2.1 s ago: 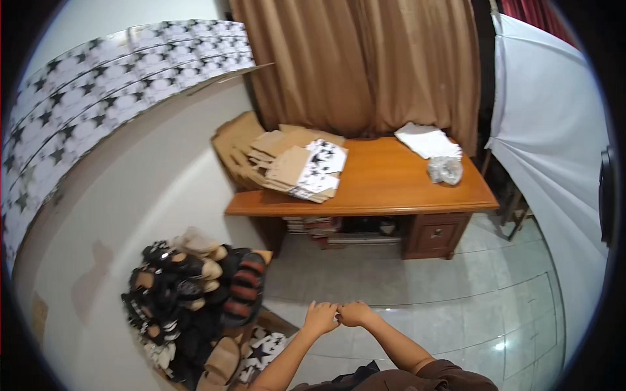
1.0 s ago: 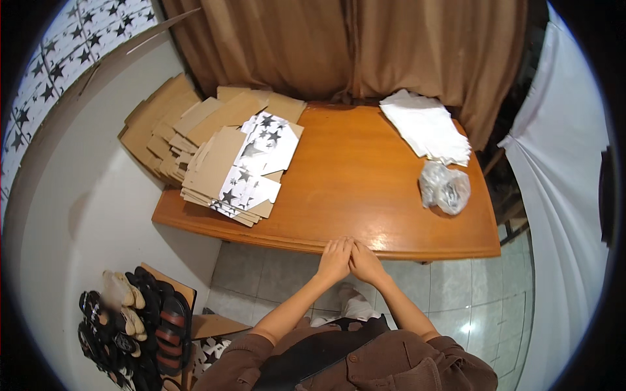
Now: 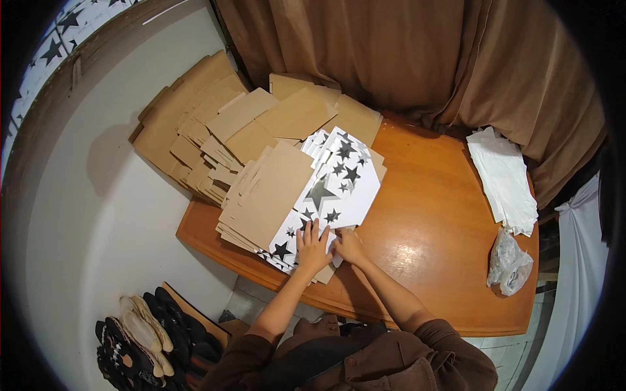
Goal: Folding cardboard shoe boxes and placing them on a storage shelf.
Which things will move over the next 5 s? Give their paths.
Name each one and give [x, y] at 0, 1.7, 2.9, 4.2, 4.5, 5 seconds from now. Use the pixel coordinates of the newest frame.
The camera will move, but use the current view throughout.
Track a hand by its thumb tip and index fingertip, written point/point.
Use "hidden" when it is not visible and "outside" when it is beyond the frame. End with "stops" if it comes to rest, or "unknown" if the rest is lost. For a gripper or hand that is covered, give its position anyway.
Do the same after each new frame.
star-patterned cardboard shoe box: [303, 198] [475, 204] [475, 256] [470, 253] stops
left hand: [332, 250]/[327, 226] [456, 253]/[434, 226] [442, 234]/[442, 210] [454, 250]/[449, 226] [453, 270]/[452, 242] [447, 256]/[448, 242]
right hand: [338, 240]/[339, 227] [489, 164]/[492, 164] [488, 261]/[487, 256] [463, 278]/[476, 251] [462, 272]/[479, 248] [494, 293]/[494, 277]

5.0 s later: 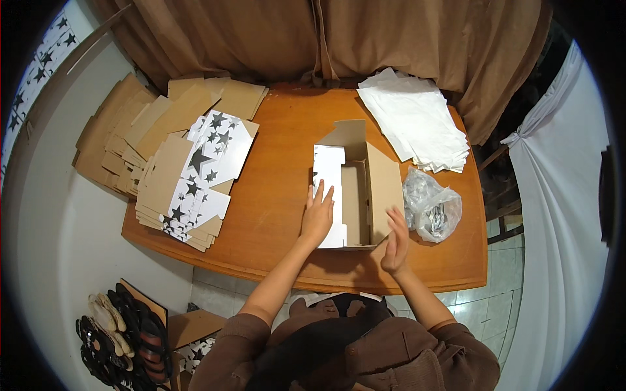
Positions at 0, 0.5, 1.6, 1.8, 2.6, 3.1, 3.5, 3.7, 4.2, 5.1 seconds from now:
left hand: [333, 203]/[332, 188] [330, 201]/[330, 186] [329, 199]/[328, 186] [329, 197]/[326, 184] [324, 197]/[315, 182] [343, 193]/[319, 165] [343, 192]/[321, 165] [343, 191]/[322, 165] [342, 191]/[321, 164] [326, 186]/[319, 170]
right hand: [386, 235]/[379, 216] [348, 234]/[346, 218] [333, 228]/[349, 219] [333, 232]/[347, 219] [349, 175]/[361, 144] [341, 159]/[334, 154] [348, 173]/[344, 170] [350, 173]/[344, 169] [350, 172]/[351, 170] [408, 184]/[406, 172]

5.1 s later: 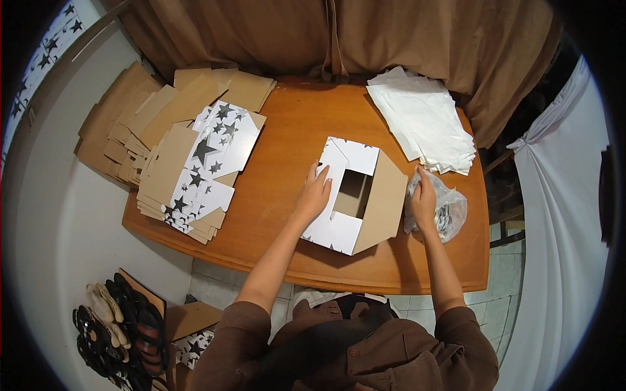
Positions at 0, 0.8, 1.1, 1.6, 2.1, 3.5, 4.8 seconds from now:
star-patterned cardboard shoe box: [346, 195] [347, 197] [347, 198] [348, 198] [346, 197] [349, 175] [323, 172]
left hand: [332, 182]/[325, 166] [330, 184]/[318, 170] [327, 184]/[317, 170] [326, 182]/[322, 173] [330, 187]/[319, 172] [307, 181]/[308, 164] [274, 171]/[277, 175]
right hand: [414, 183]/[413, 172] [345, 191]/[353, 170] [349, 191]/[355, 175] [362, 193]/[360, 181] [371, 191]/[373, 169] [368, 211]/[366, 199] [356, 193]/[348, 192]

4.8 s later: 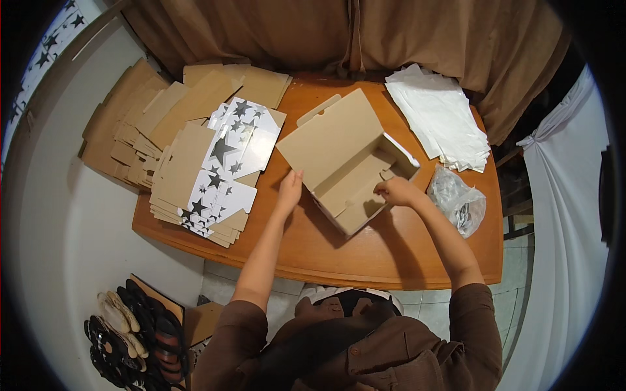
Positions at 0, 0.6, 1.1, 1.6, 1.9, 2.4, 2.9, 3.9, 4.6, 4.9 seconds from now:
star-patterned cardboard shoe box: [350, 171] [353, 179] [355, 177] [354, 174] [355, 173] [354, 170] [356, 174] [362, 182] stops
left hand: [300, 170]/[302, 174] [305, 148]/[304, 156] [308, 144]/[310, 152] [310, 146]/[308, 153] [310, 145]/[310, 152] [316, 208]/[307, 211] [311, 208]/[302, 227] [299, 219]/[312, 211] [356, 227]/[359, 207] [364, 233]/[363, 214]
right hand: [382, 192]/[375, 190] [340, 229]/[324, 217] [356, 224]/[339, 207] [382, 224]/[349, 202] [389, 214]/[353, 196] [325, 176]/[313, 168] [313, 172]/[320, 174] [399, 240]/[395, 229] [394, 221]/[384, 214] [380, 219]/[381, 218]

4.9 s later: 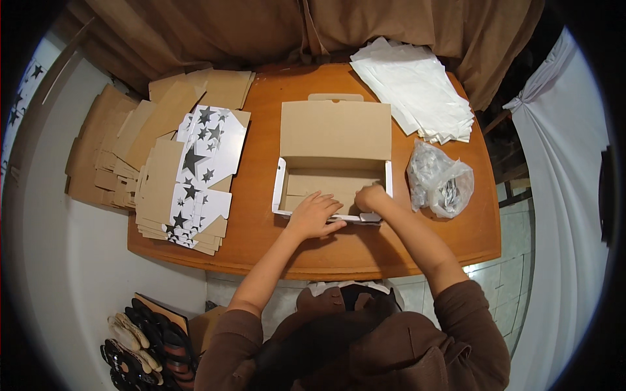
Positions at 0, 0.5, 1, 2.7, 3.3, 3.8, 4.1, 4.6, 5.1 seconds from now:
white tissue paper sheet: [413, 89] [413, 89] [413, 89] [419, 86] [407, 112] [346, 123] [347, 155] [337, 173] [339, 189]
left hand: [342, 224]/[340, 205] [380, 235]/[378, 220] [392, 206]/[381, 201] [418, 129]/[418, 118] [348, 97]/[337, 95] [266, 123]/[261, 118] [264, 189]/[267, 185] [302, 209]/[300, 197] [336, 211]/[334, 170]
right hand: [361, 206]/[363, 204] [392, 198]/[384, 192] [390, 193]/[380, 189] [431, 124]/[427, 119] [457, 67]/[451, 63] [425, 86]/[421, 86] [437, 175]/[428, 174] [397, 182]/[388, 173] [348, 204]/[339, 174]

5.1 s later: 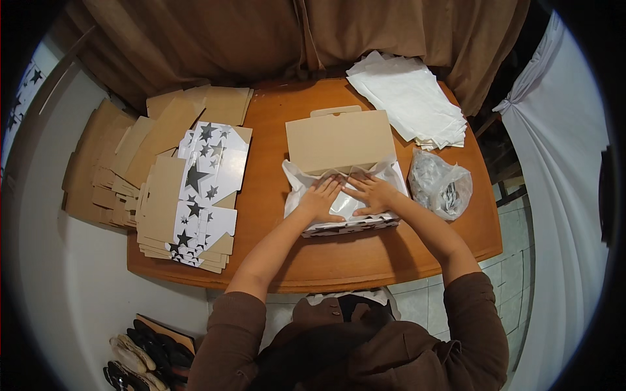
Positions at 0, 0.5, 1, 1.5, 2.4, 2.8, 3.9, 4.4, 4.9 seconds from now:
small silica gel packet: hidden hidden hidden hidden hidden [444, 195] [308, 206] [308, 206] hidden
left hand: [342, 222]/[338, 183] [349, 227]/[343, 191] [311, 235]/[321, 193] [299, 225]/[317, 188] [435, 214]/[429, 215] [430, 216]/[425, 215] [303, 226]/[300, 220] [322, 238]/[329, 228] [322, 214]/[322, 203]
right hand: [354, 215]/[344, 186] [368, 229]/[348, 194] [382, 222]/[353, 192] [381, 220]/[361, 184] [438, 198]/[435, 187] [440, 199]/[439, 195] [337, 192]/[332, 186] [373, 231]/[367, 227] [379, 205]/[372, 195]

